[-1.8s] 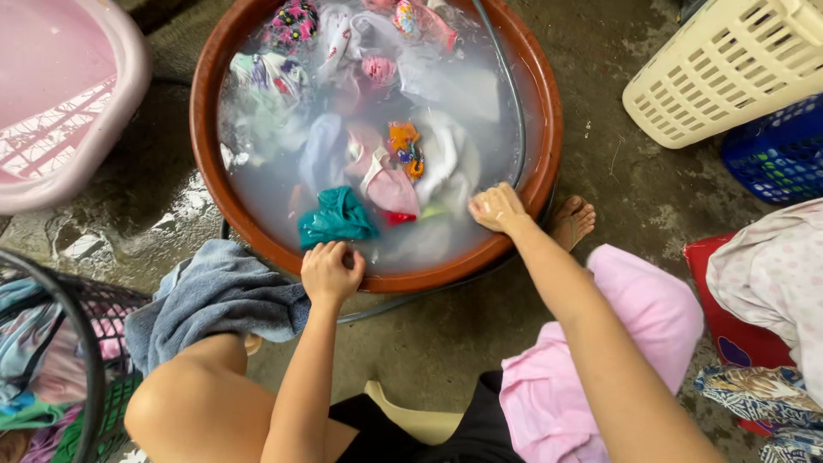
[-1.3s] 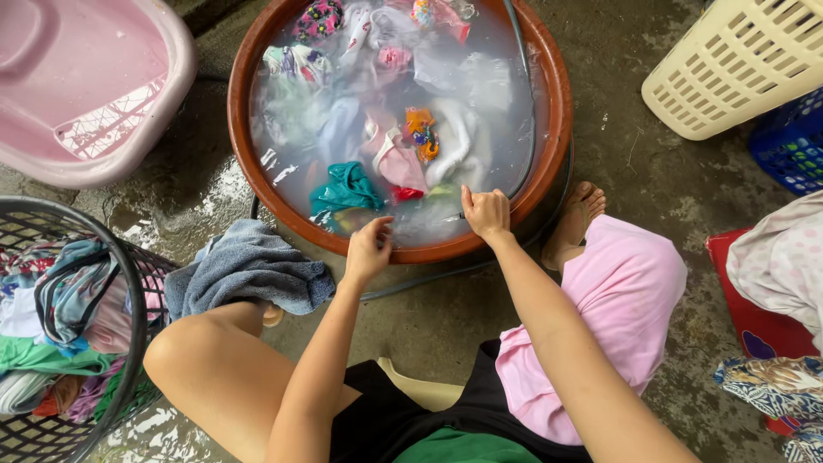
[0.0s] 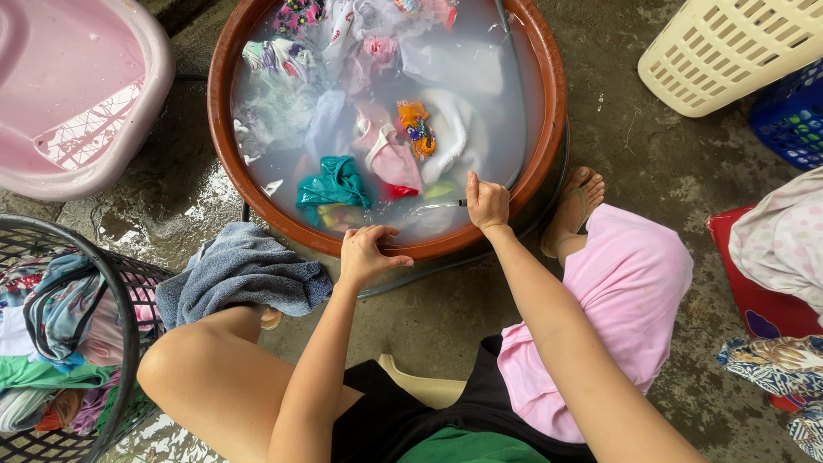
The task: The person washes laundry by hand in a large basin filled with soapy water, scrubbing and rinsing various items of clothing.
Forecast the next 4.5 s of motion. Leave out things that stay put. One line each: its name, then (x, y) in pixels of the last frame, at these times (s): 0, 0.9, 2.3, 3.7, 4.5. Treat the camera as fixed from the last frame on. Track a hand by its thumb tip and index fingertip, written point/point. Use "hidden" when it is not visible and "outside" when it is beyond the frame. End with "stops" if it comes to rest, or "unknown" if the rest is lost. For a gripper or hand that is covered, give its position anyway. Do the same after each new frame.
gray garden hose: (517, 77) (513, 74) (520, 41) (558, 96) (545, 91)
left hand: (412, 265)/(395, 235) (412, 266)/(391, 247) (396, 276)/(397, 246) (361, 277)/(354, 239) (361, 276)/(354, 237)
right hand: (470, 172)/(471, 195) (445, 197)/(453, 207) (449, 196)/(453, 190) (496, 157)/(490, 137) (496, 158)/(485, 139)

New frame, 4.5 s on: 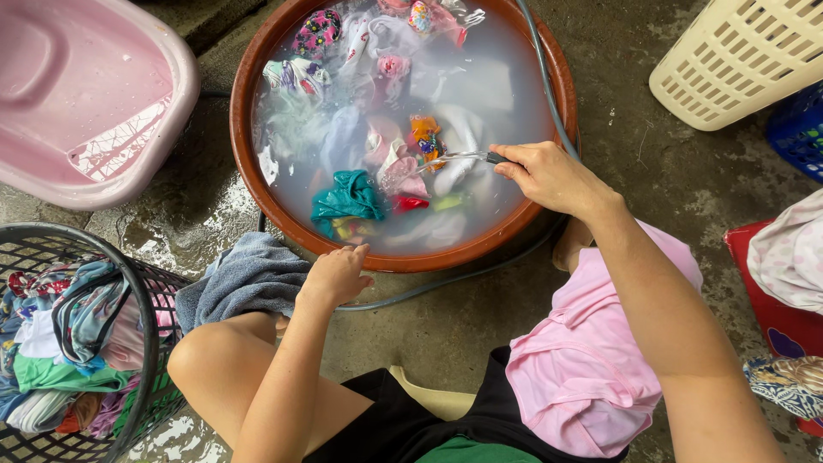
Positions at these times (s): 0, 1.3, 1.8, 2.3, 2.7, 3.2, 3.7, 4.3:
gray garden hose: (550, 100) (560, 90) (544, 76) (540, 69) (540, 75) (498, 39) (503, 46) (515, 51)
blue-gray towel: (240, 283) (240, 283) (240, 283) (240, 283) (240, 283) (240, 283) (260, 281) (213, 302)
left hand: (370, 283)/(364, 244) (357, 287)/(357, 266) (405, 305)/(409, 289) (358, 248)/(369, 225) (364, 227)/(372, 211) (339, 216)/(343, 213) (202, 278)/(195, 270) (119, 422)/(145, 386)
right hand: (503, 166)/(491, 147) (498, 175)/(491, 158) (510, 178)/(502, 158) (509, 170)/(501, 152) (527, 157)/(521, 138) (504, 149)/(492, 128) (512, 140)/(501, 119) (509, 144)/(496, 124)

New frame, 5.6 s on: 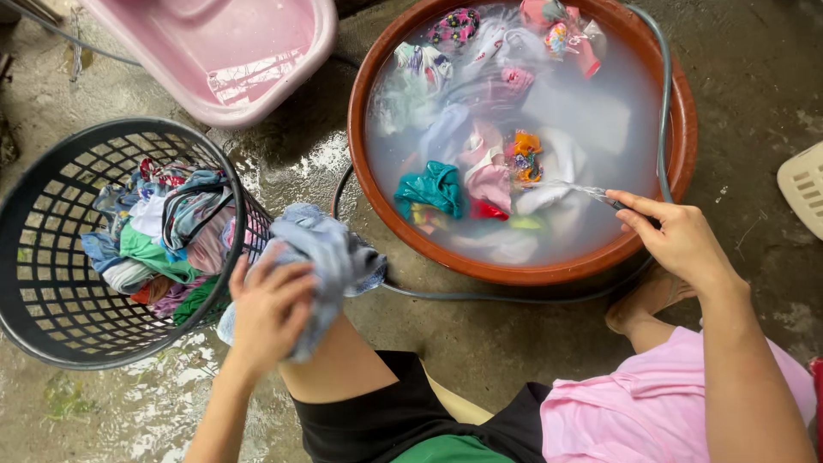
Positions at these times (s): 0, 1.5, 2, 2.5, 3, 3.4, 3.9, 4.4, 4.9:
blue-gray towel: (315, 264) (302, 303) (310, 327) (299, 310) (304, 322) (324, 277) stops
left hand: (300, 298)/(304, 280) (226, 300)/(233, 296) outside (336, 366)/(323, 359) (396, 386)/(402, 355) (415, 238)/(419, 220) (412, 257)/(418, 225) stops
right hand: (622, 217)/(614, 191) (624, 223)/(614, 199) (626, 227)/(616, 200) (607, 224)/(595, 200) (608, 222)/(598, 198) (618, 206)/(615, 181) (609, 203)/(607, 172) (605, 198)/(610, 175) (604, 198)/(608, 178)

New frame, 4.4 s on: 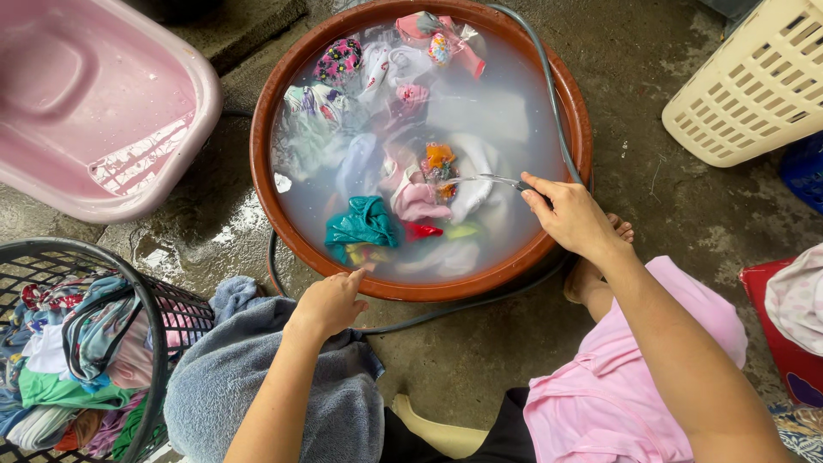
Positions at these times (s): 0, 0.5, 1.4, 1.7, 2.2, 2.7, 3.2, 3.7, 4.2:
right hand: (526, 195)/(524, 172) (525, 195)/(523, 175) (503, 194)/(502, 174) (509, 195)/(509, 182) stops

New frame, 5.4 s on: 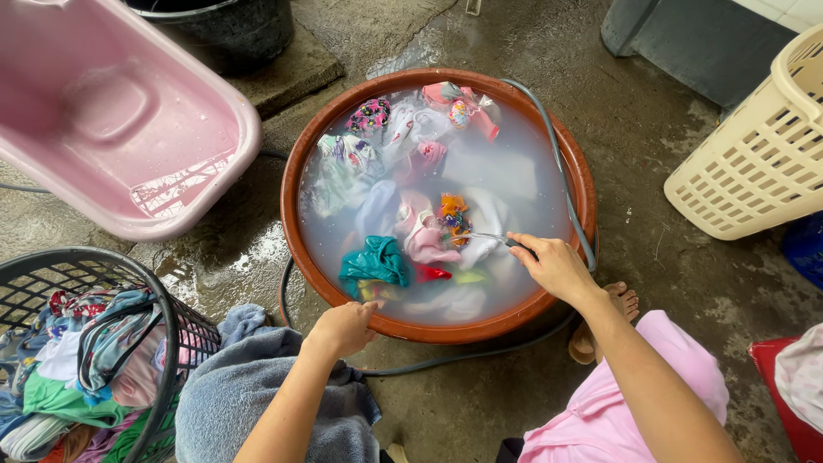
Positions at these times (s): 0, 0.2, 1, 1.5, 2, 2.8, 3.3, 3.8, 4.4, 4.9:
gray garden hose: (563, 174) (563, 175) (561, 173) (560, 171) (559, 171) (558, 171) (559, 169) (558, 169) (543, 149) (532, 118)
right hand: (512, 251)/(510, 234) (511, 251)/(508, 232) (508, 255)/(507, 239) (509, 253)/(507, 238) (509, 254)/(507, 239) (507, 253)/(506, 238) (508, 254)/(502, 233) (506, 255)/(501, 236) (488, 285)/(475, 267) (401, 302)/(393, 279)

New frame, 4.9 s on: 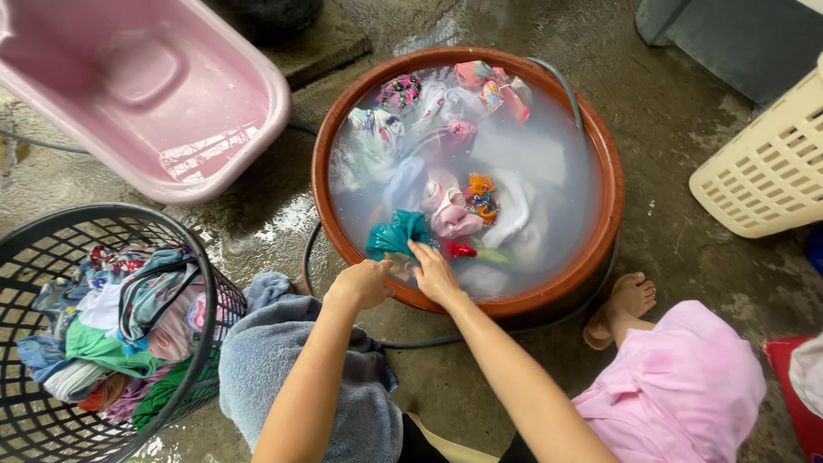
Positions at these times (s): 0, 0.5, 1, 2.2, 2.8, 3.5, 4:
teal garment: (397, 234) (439, 236) (428, 247) (436, 246) (464, 223) (457, 257) (483, 277)
left hand: (390, 293)/(389, 261) (416, 259)/(410, 232) (394, 235)/(395, 223) (408, 254)/(413, 237) (411, 247)/(425, 219) (445, 276)/(443, 223) (477, 286)/(487, 261)
right hand: (417, 270)/(411, 247) (433, 209)/(433, 196) (452, 228)/(450, 217) (465, 258)/(458, 234) (499, 214)/(487, 197) (450, 248)/(442, 238) (474, 259)/(452, 262)

